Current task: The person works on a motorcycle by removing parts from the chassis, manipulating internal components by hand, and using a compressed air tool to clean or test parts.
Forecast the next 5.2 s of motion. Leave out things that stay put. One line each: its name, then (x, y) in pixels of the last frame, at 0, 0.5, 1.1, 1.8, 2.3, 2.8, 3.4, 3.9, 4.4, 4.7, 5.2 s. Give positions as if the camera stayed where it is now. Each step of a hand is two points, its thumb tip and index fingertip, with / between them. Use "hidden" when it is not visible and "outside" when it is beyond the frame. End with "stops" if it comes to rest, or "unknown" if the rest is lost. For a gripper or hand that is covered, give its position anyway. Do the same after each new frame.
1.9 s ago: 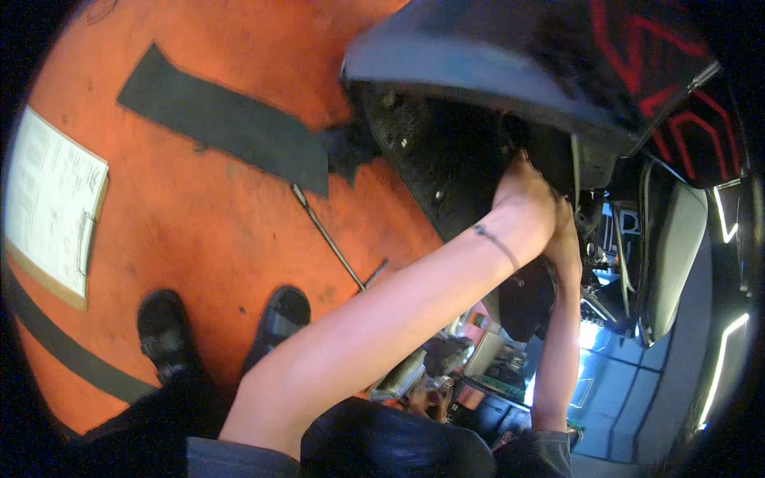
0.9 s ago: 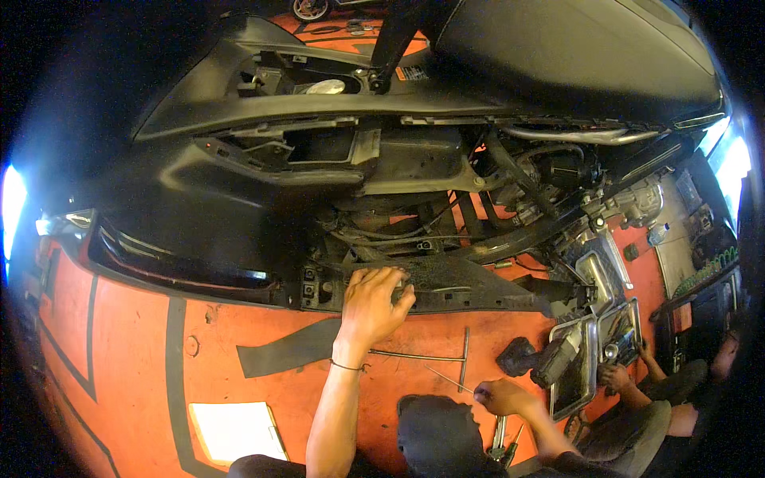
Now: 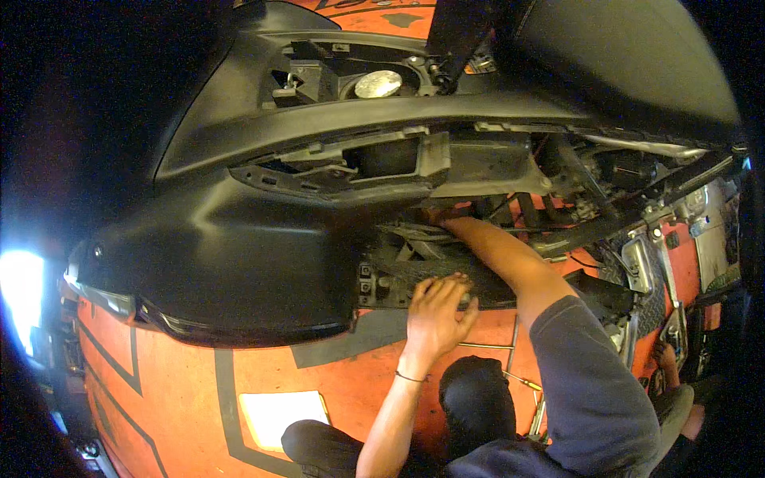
small connector clip: hidden hidden (472, 266) (541, 399) (542, 377) (498, 339) hidden hidden hidden hidden hidden
left hand: (475, 299)/(466, 285) (477, 298)/(470, 282) (476, 289)/(465, 274) (474, 284)/(463, 274) (472, 282)/(461, 274) (471, 280)/(460, 272) (469, 283)/(459, 273) (457, 286)/(456, 276) (388, 211)/(395, 206) (397, 203)/(409, 198) (399, 204)/(410, 197)
right hand: (430, 222)/(436, 219) (442, 230)/(448, 223) (472, 280)/(464, 256) (564, 408)/(538, 402) (561, 384)/(539, 379) (506, 349)/(496, 335) (499, 358)/(497, 356) (413, 215)/(427, 219) (421, 211)/(432, 216) (431, 212)/(436, 210) (420, 214)/(424, 217)

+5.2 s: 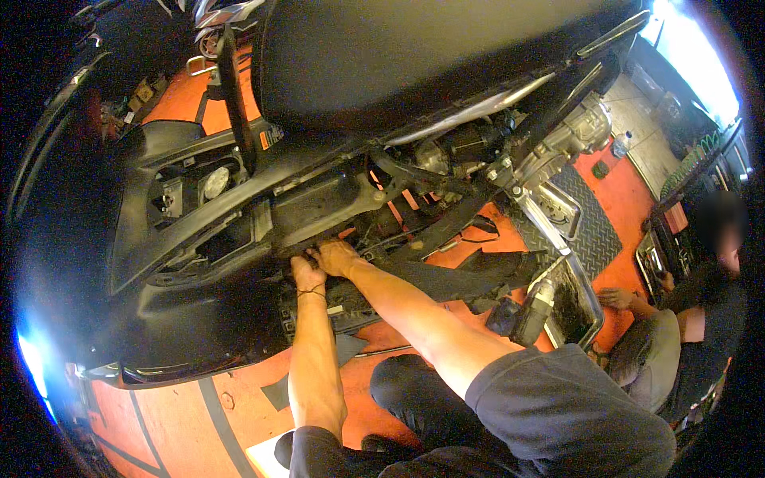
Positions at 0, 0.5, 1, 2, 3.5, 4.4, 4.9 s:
T-handle socket wrench: (388, 350) (388, 350) (388, 350) (388, 350) (388, 350) (415, 345) (411, 346)
left hand: (298, 250)/(304, 241) (300, 250)/(305, 243) (283, 252)/(295, 242) (288, 243)/(308, 228) (356, 234)/(369, 240) (330, 249)/(321, 251) (332, 252)/(323, 253)
right hand: (309, 254)/(318, 254) (306, 254)/(317, 246) (310, 262)/(316, 262) (308, 258)/(307, 248) (363, 242)/(368, 224) (454, 348)/(455, 343) (445, 358)/(449, 353)

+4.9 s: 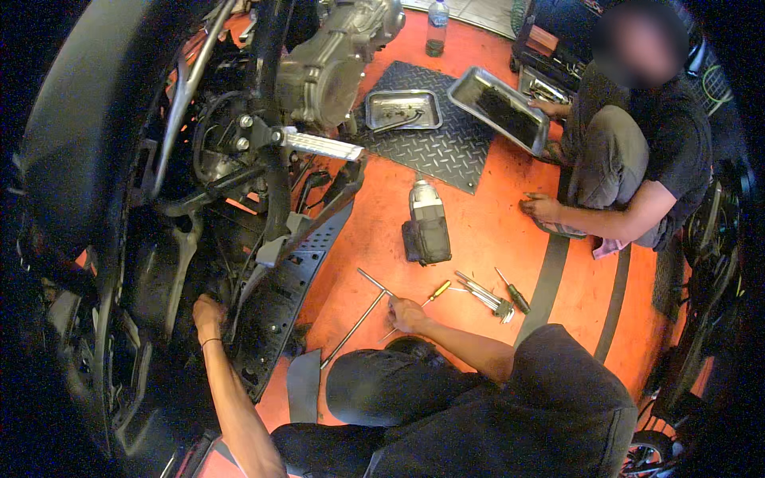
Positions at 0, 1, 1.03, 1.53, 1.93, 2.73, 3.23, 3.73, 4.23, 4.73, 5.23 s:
left hand: (220, 301)/(215, 307) (249, 253)/(250, 249) (242, 257)/(243, 253) (238, 254)/(242, 250) (236, 255)/(240, 251) (238, 251)/(240, 246) (236, 256)/(238, 253) (238, 256)/(244, 253) (243, 257)/(244, 255) (234, 263)/(234, 258) (226, 269)/(223, 265)
right hand: (392, 315)/(394, 307) (215, 280)/(211, 268) (220, 279)/(214, 265) (229, 255)/(228, 250) (229, 268)/(219, 254) (241, 259)/(231, 252) (231, 263)/(225, 260) (233, 270)/(228, 266) (240, 269)/(237, 255) (224, 271)/(236, 248) (219, 276)/(230, 251)

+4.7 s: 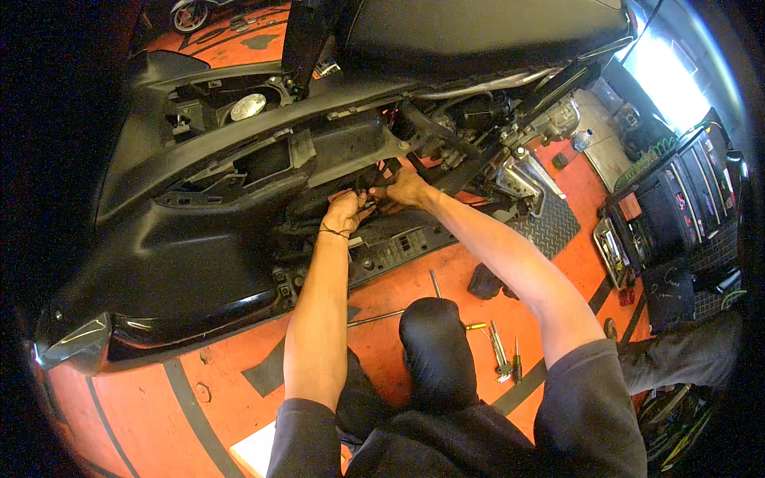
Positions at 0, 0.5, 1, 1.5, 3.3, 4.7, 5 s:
left hand: (362, 192)/(367, 187) (353, 190)/(355, 185) (362, 196)/(363, 201) (338, 198)/(331, 201) (342, 197)/(344, 199) (362, 202)/(351, 197) (340, 199)/(331, 194)
right hand: (376, 190)/(390, 182) (365, 189)/(383, 181) (417, 250)/(404, 228) (461, 351)/(465, 341) (502, 360)/(508, 357) unknown

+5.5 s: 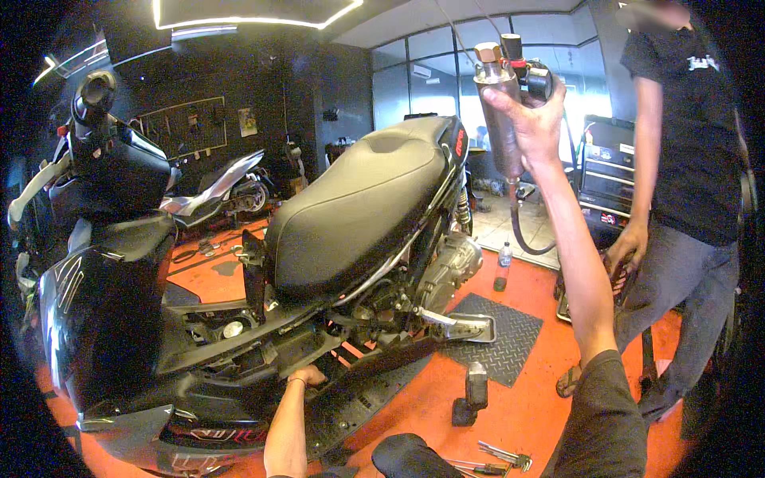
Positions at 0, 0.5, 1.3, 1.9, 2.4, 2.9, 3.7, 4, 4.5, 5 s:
metal pressure canister with gauge and hose: (503, 117) (480, 242) (464, 298) (477, 297) (455, 334) (448, 338) (426, 357) stops
cordless impact wrench: (473, 392) (473, 392) (473, 392) (473, 392) (473, 392) (473, 392) (509, 410) stops
left hand: (326, 377)/(315, 377) (403, 275)/(391, 255) (465, 284)/(455, 278) (478, 280)/(473, 271) (444, 303)/(444, 304) (433, 306)/(418, 301) (426, 307)/(410, 304) (436, 304)/(420, 307) (353, 342)/(350, 339) (337, 381)/(331, 377)
right hand: (487, 95)/(529, 70) (463, 240)/(526, 203) (475, 311)/(486, 288) (509, 290)/(512, 287) (483, 332)/(491, 336) (492, 345)/(505, 340) (517, 419)/(511, 398) (527, 406)/(522, 387) (457, 375)/(448, 370) (406, 326)/(404, 312)

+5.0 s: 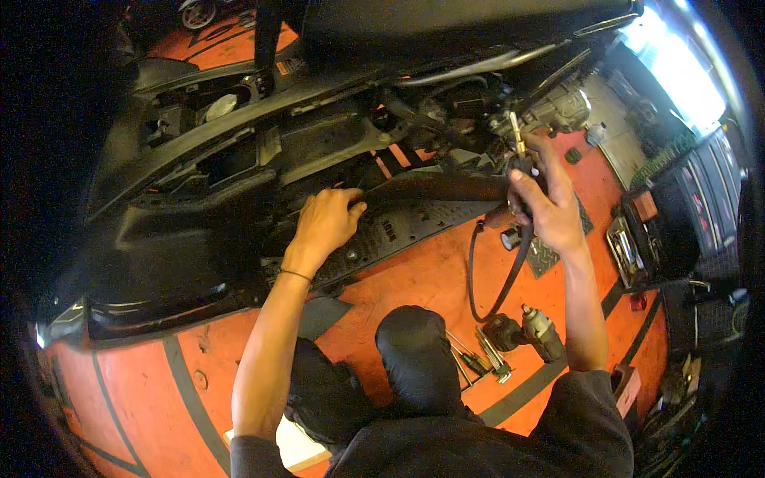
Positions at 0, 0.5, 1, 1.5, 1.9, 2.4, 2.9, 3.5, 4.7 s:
left hand: (363, 206)/(358, 196) (373, 229)/(370, 208) (367, 232)/(377, 209) (325, 202)/(318, 200) (336, 207)/(324, 208) (355, 193)/(349, 192) (328, 211)/(320, 212) (310, 204)/(318, 203) (311, 199)/(323, 189)
right hand: (514, 174)/(514, 147) (550, 178)/(552, 166) (384, 188)/(383, 174) (353, 207)/(369, 197) (349, 198)/(361, 190) (367, 196)/(378, 187) (361, 190)/(380, 186) (355, 197)/(376, 192) (325, 205)/(334, 193)

